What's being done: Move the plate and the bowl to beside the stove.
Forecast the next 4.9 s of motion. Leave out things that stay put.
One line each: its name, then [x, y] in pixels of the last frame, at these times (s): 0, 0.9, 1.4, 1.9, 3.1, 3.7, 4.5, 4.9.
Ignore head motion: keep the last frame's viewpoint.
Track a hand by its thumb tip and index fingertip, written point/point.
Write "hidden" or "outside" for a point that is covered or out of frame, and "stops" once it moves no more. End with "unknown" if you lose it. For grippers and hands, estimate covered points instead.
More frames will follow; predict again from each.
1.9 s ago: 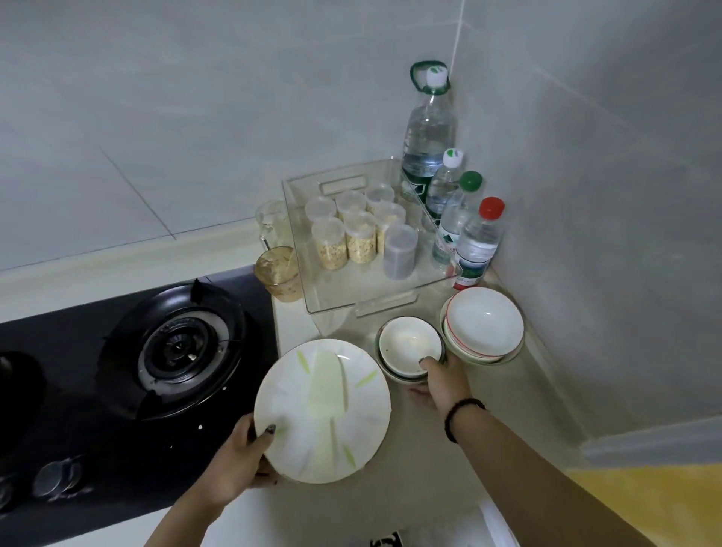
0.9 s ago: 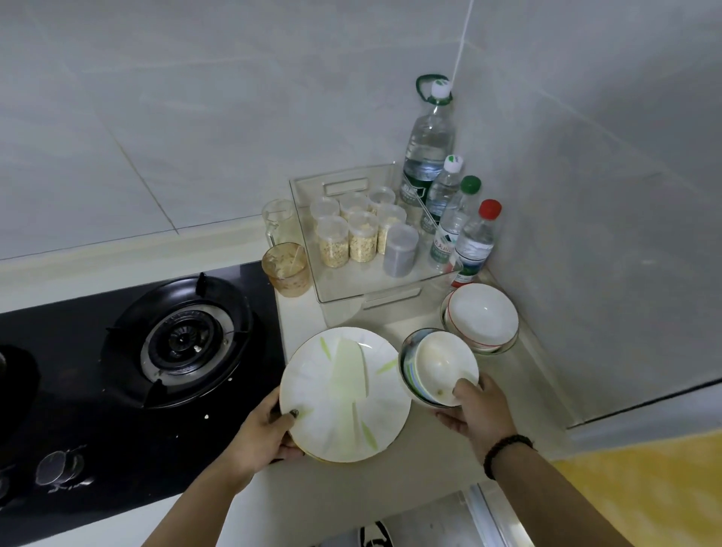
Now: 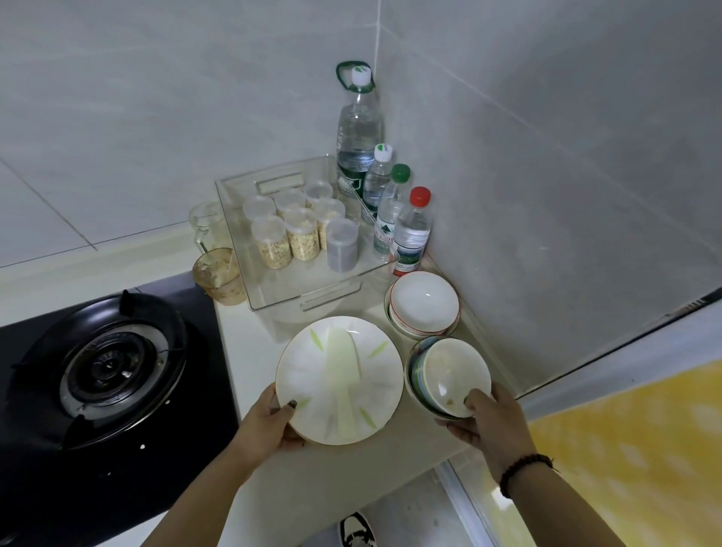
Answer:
stack of small white and green bowls: [450, 378] [472, 393] [485, 398] [446, 361] [158, 388] [137, 430] [151, 432] [151, 432]
stack of bowls with red-rimmed white bowl: [423, 303] [423, 304] [420, 298] [301, 342] [178, 446] [152, 479] [178, 461] [178, 461]
left hand: [291, 404]/[294, 384] [400, 301]/[391, 305] [393, 296]/[385, 298] [278, 350]/[282, 348] [133, 442]/[134, 456] [70, 466]/[100, 427] [70, 442]/[74, 414] [230, 387]/[234, 362]
right hand: [468, 401]/[463, 381] [492, 411]/[492, 387] [505, 421]/[502, 393] [466, 380]/[452, 360] [189, 389]/[181, 378] [173, 416]/[151, 417] [215, 402]/[221, 387] [330, 415]/[320, 439]

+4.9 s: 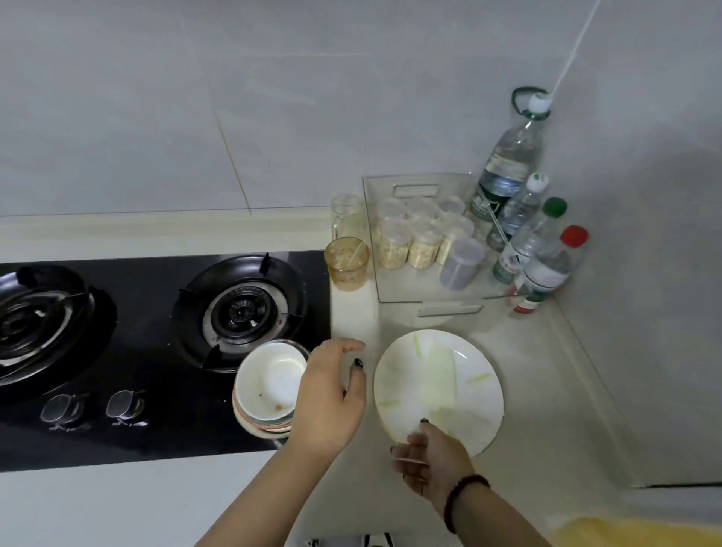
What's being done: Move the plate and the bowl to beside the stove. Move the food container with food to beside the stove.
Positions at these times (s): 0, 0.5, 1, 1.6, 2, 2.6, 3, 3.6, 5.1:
white plate with green marks and a spatula: [439, 392] [438, 395] [493, 391] [521, 388] stops
stack of small white and green bowls: [273, 382] [273, 382] [273, 382] [273, 382] [273, 382] [277, 381] [297, 379] [413, 363] [432, 358]
stack of bowls with red-rimmed white bowl: [266, 423] [266, 423] [266, 423] [266, 423] [266, 423] [281, 422] [300, 420] [411, 401] [448, 391]
left hand: [355, 365]/[362, 344] [399, 367]/[389, 377] [454, 364]/[450, 380] [468, 355]/[447, 356] [302, 334]/[284, 310] [253, 375]/[258, 382] [285, 366]/[285, 372] [395, 339]/[395, 353] [248, 390]/[260, 379]
right hand: [423, 424]/[411, 444] [487, 416]/[497, 400] [542, 412]/[544, 383] [527, 392]/[545, 364] [371, 356]/[373, 337] [300, 359]/[314, 355] [326, 363]/[324, 365] [440, 361]/[425, 365] [324, 365]/[319, 334]

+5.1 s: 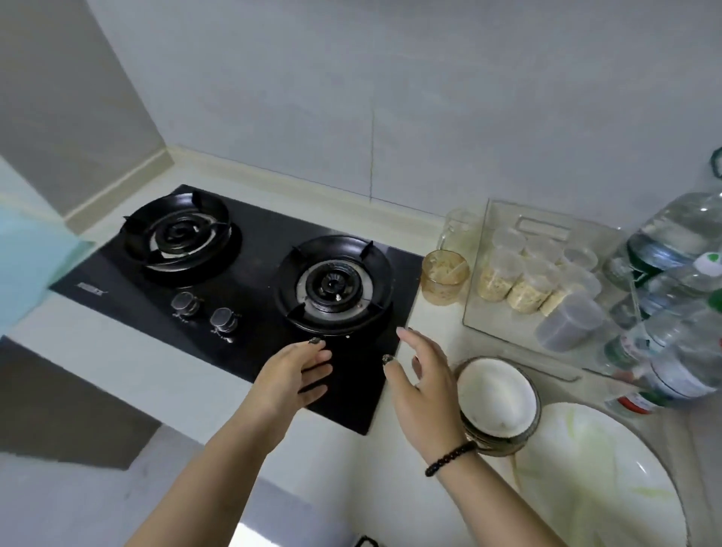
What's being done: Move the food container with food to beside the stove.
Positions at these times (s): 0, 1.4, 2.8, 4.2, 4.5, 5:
right hand: [386, 357]/[391, 327] outside unknown

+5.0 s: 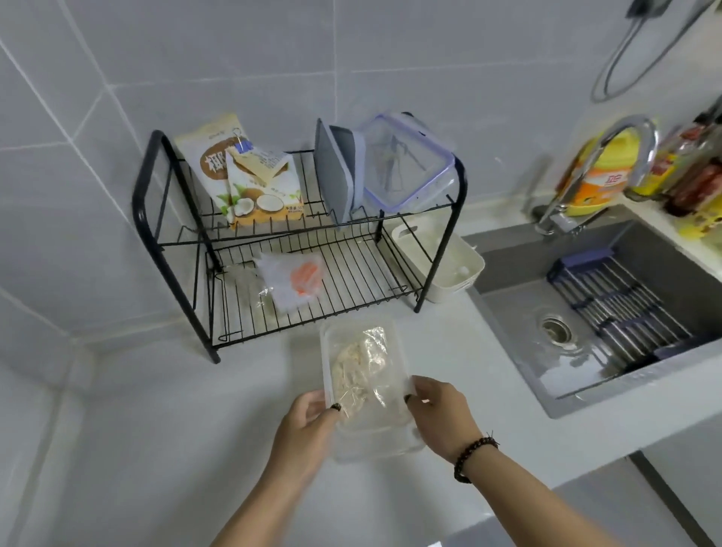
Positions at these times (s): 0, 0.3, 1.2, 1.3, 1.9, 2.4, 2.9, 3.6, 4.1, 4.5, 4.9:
clear plastic food container: [368, 383] [504, 412] outside outside outside hidden hidden hidden hidden hidden hidden
left hand: [342, 403]/[336, 394] [478, 422]/[476, 420] outside outside outside unknown
right hand: [416, 399]/[407, 410] [566, 443]/[544, 443] outside outside outside unknown

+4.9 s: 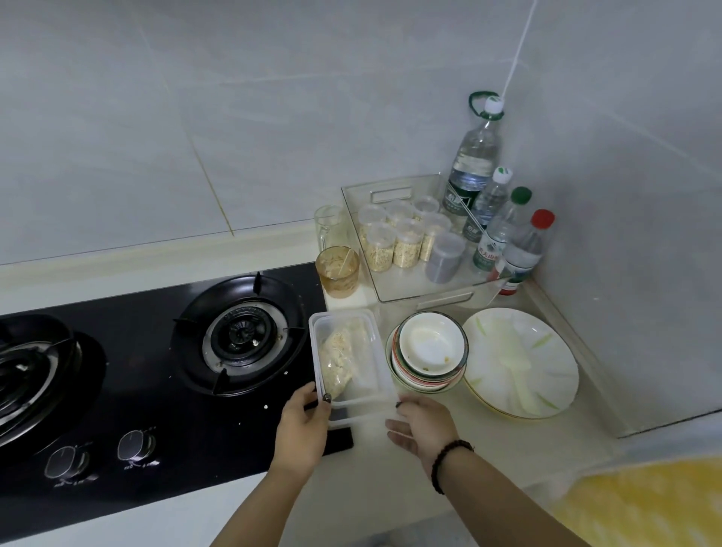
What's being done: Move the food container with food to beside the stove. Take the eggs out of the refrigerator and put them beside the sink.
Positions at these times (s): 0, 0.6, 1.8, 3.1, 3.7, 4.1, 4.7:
clear plastic food container: [352, 365] [351, 387] [298, 398] hidden hidden hidden hidden
left hand: [327, 399]/[326, 383] [319, 396]/[326, 400] [12, 468]/[14, 455] unknown
right hand: [399, 408]/[395, 399] [390, 388]/[376, 382] [116, 398]/[94, 395] unknown

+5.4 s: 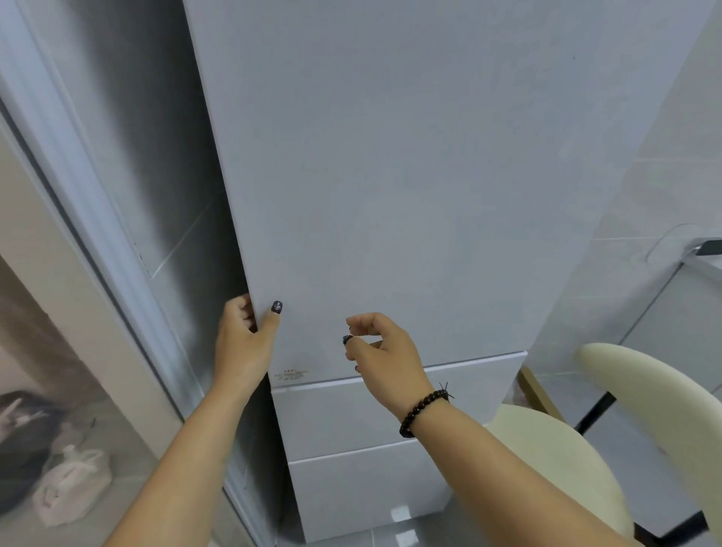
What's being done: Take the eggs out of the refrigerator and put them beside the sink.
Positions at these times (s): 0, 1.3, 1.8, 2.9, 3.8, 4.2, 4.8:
white upper refrigerator door: [423, 180] [569, 197] outside outside stops
left hand: [276, 304]/[256, 295] outside/[467, 525] outside outside unknown
right hand: [347, 336]/[344, 321] outside unknown

